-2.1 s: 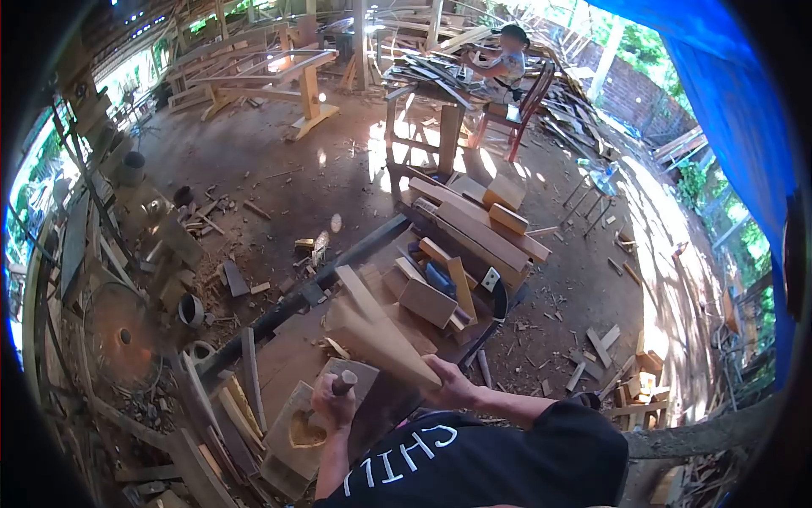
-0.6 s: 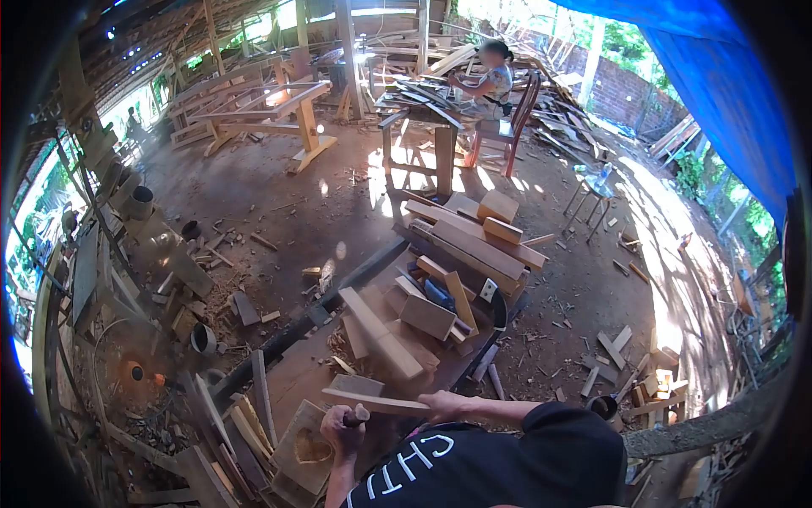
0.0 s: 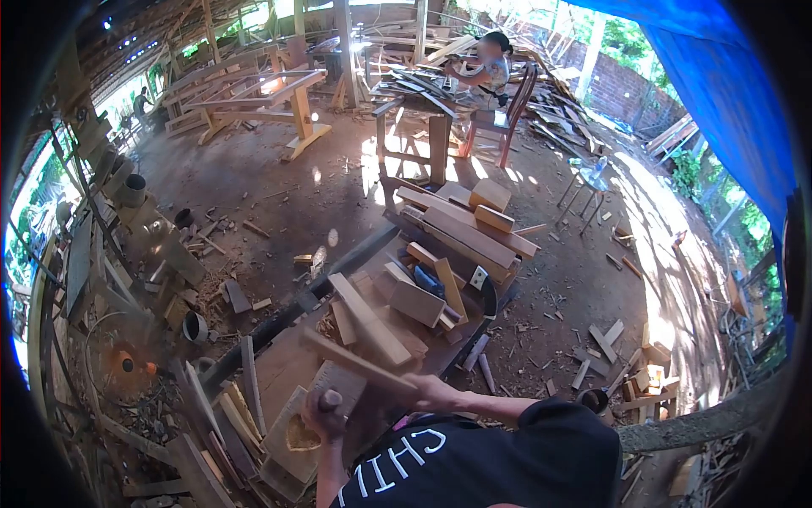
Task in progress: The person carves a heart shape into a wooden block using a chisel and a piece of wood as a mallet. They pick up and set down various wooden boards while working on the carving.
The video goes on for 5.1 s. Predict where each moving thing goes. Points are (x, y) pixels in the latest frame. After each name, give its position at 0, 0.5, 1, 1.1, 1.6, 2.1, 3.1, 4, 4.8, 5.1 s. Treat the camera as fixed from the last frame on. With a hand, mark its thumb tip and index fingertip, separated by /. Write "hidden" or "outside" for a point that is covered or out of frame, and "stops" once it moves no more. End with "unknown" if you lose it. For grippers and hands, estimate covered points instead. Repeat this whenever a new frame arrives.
wood-handled chisel: (329, 403) (332, 390) (336, 385) (335, 387) (322, 390) (319, 389) (316, 390) (301, 393) (300, 395) (313, 400)
wooden plank mallet: (362, 366) (369, 343) (367, 329) (388, 316) (386, 350) (360, 336) (374, 316) (335, 345) (342, 349) (340, 341)
left hand: (335, 390)/(327, 400) (333, 388)/(327, 389) (345, 383)/(335, 383) (342, 382)/(332, 381) (331, 379)/(324, 380) (327, 380)/(321, 380) (323, 378)/(318, 376) (308, 382)/(303, 385) (304, 385)/(301, 387) (321, 390)/(316, 387)
right hand: (404, 403)/(399, 387) (410, 383)/(403, 366) (407, 373)/(402, 358) (410, 369)/(406, 352) (407, 382)/(398, 365) (406, 378)/(396, 364) (405, 374)/(396, 360) (376, 387)/(370, 370) (375, 386)/(369, 373) (387, 381)/(377, 364)

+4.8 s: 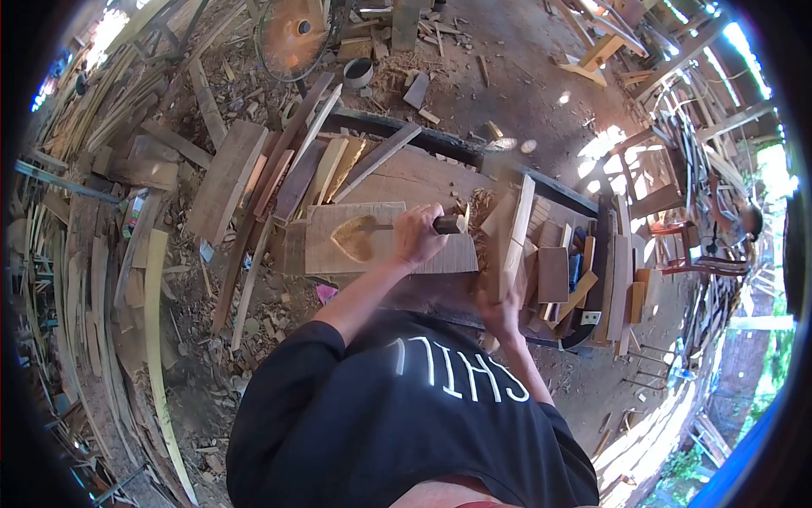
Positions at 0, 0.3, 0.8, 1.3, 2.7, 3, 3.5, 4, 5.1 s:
wood-handled chisel: (429, 225) (430, 241) (429, 242) (433, 242) (437, 236) (435, 240) (434, 263) (413, 277) (404, 283)
wooden plank mallet: (502, 241) (508, 234) (564, 246) (482, 255) (567, 242) (553, 242) (509, 252) (559, 288) (429, 337)
left hand: (441, 223)/(438, 222) (447, 243)/(448, 236) (451, 245)/(445, 237) (450, 245)/(448, 239) (461, 239)/(457, 231) (456, 243)/(454, 237) (453, 274)/(453, 263) (440, 300)/(431, 290) (417, 303)/(422, 293)
right hand: (482, 293)/(493, 281) (494, 302)/(505, 283) (515, 303)/(529, 287) (489, 319)/(497, 300) (508, 305)/(520, 287) (511, 303)/(524, 283) (493, 317)/(504, 300) (483, 340)/(500, 333) (387, 378)/(403, 372)

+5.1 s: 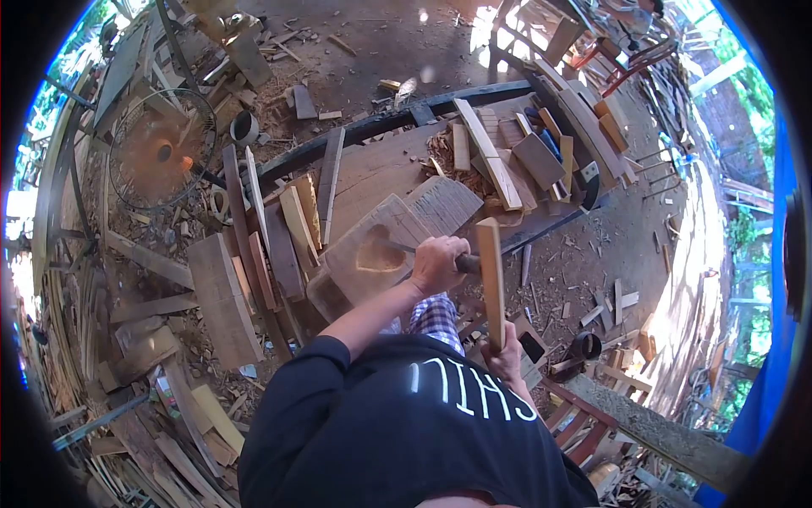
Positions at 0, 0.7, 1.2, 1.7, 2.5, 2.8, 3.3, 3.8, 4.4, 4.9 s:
wood-handled chisel: (443, 259) (436, 271) (442, 287) (442, 286) (439, 262) (440, 260) (424, 271) (396, 246) (398, 235) (399, 240)
wooden plank mallet: (492, 284) (489, 298) (537, 310) (596, 342) (503, 302) (548, 291) (486, 280) (448, 234) (445, 195) (446, 196)
left hand: (465, 267)/(464, 256) (459, 286)/(459, 273) (461, 303)/(463, 291) (466, 294)/(462, 288) (463, 271)/(462, 261) (464, 269)/(462, 258) (446, 275)/(438, 267) (418, 240)/(402, 244) (424, 236)/(386, 221) (421, 240)/(374, 227)
right hand: (487, 342)/(496, 327) (480, 358)/(491, 343) (489, 365)/(505, 351) (513, 370)/(530, 361) (493, 357)/(504, 343) (496, 349)/(509, 331) (490, 344)/(500, 325) (477, 289)/(481, 269) (487, 233)/(486, 219) (486, 234)/(485, 218)

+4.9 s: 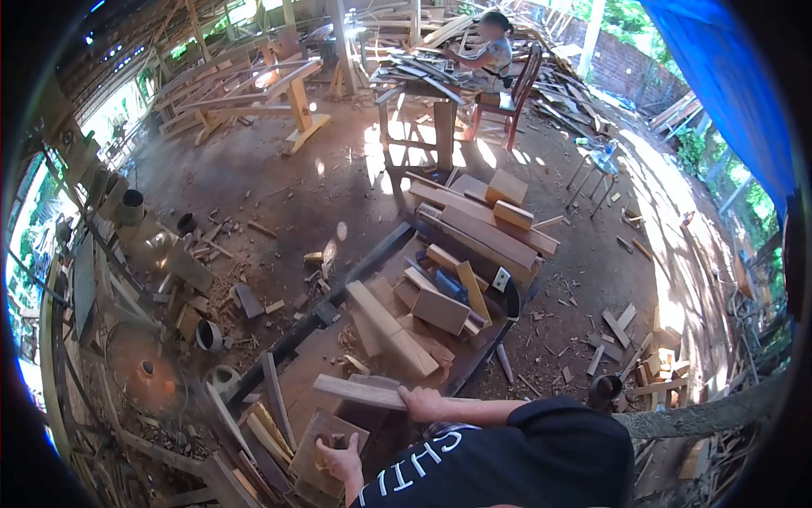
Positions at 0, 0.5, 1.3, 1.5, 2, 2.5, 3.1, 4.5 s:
wood-handled chisel: (339, 443) (337, 443) (360, 427) (361, 433) (365, 433) (381, 421) (374, 429) (391, 397)
wooden plank mallet: (362, 394) (362, 392) (361, 393) (361, 394) (361, 394) (384, 377) (391, 386) (473, 304)
wooden block with carved heart: (329, 453) (328, 451) (336, 444) (333, 448) (334, 445) (348, 426) (356, 426) (345, 433)
left hand: (356, 437)/(315, 440) (354, 441)/(324, 442) (371, 432)/(341, 425) (373, 439)/(339, 426) (378, 443)/(339, 425) (393, 429)/(356, 411) (387, 435)/(355, 421) (412, 383)/(400, 382)
right hand: (411, 409)/(405, 395) (410, 410)/(403, 395) (405, 425)/(402, 406) (404, 426)/(401, 406) (404, 422)/(402, 405) (424, 404)/(425, 384) (439, 400)/(432, 382) (487, 354)/(487, 340)

